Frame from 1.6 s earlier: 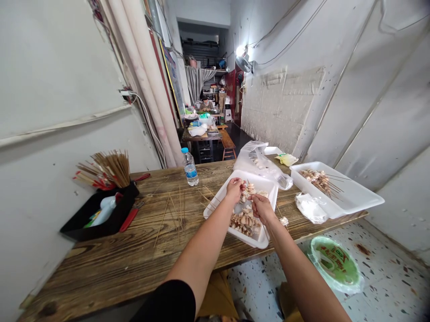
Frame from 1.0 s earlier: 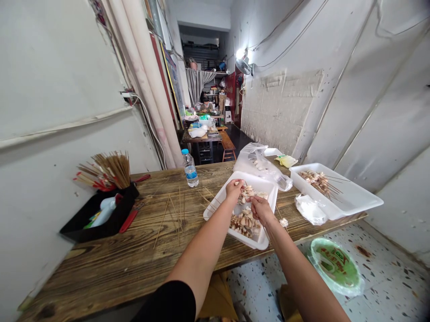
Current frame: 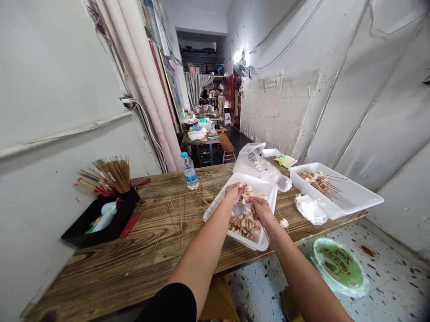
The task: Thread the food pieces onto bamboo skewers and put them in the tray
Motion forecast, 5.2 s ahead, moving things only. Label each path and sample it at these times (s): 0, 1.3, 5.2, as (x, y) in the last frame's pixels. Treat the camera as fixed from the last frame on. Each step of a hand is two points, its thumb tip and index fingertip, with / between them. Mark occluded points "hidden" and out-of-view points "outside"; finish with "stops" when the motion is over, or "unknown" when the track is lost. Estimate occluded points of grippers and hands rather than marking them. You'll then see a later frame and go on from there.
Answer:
bamboo skewer with meat pieces: (249, 196) (247, 200) (264, 188)
left hand: (242, 184)/(240, 183) (240, 182)/(239, 182) (257, 204)/(252, 205)
right hand: (249, 198)/(248, 202) (249, 203)/(243, 205) (261, 190)/(260, 194)

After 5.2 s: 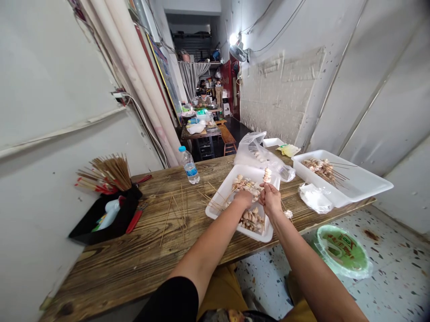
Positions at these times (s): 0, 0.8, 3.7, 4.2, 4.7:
bamboo skewer with meat pieces: (267, 180) (257, 181) (251, 181) (251, 179) (256, 177)
pale meat piece: hidden (246, 175) (249, 169) (249, 169) (255, 166)
left hand: (260, 195)/(254, 197) (243, 172)/(242, 171) (246, 170)/(250, 169) (246, 170)/(251, 168) (254, 176)/(258, 173)
right hand: (263, 181)/(262, 185) (256, 184)/(255, 187) (253, 189)/(248, 194) (251, 185)/(249, 191) (256, 182)/(254, 190)

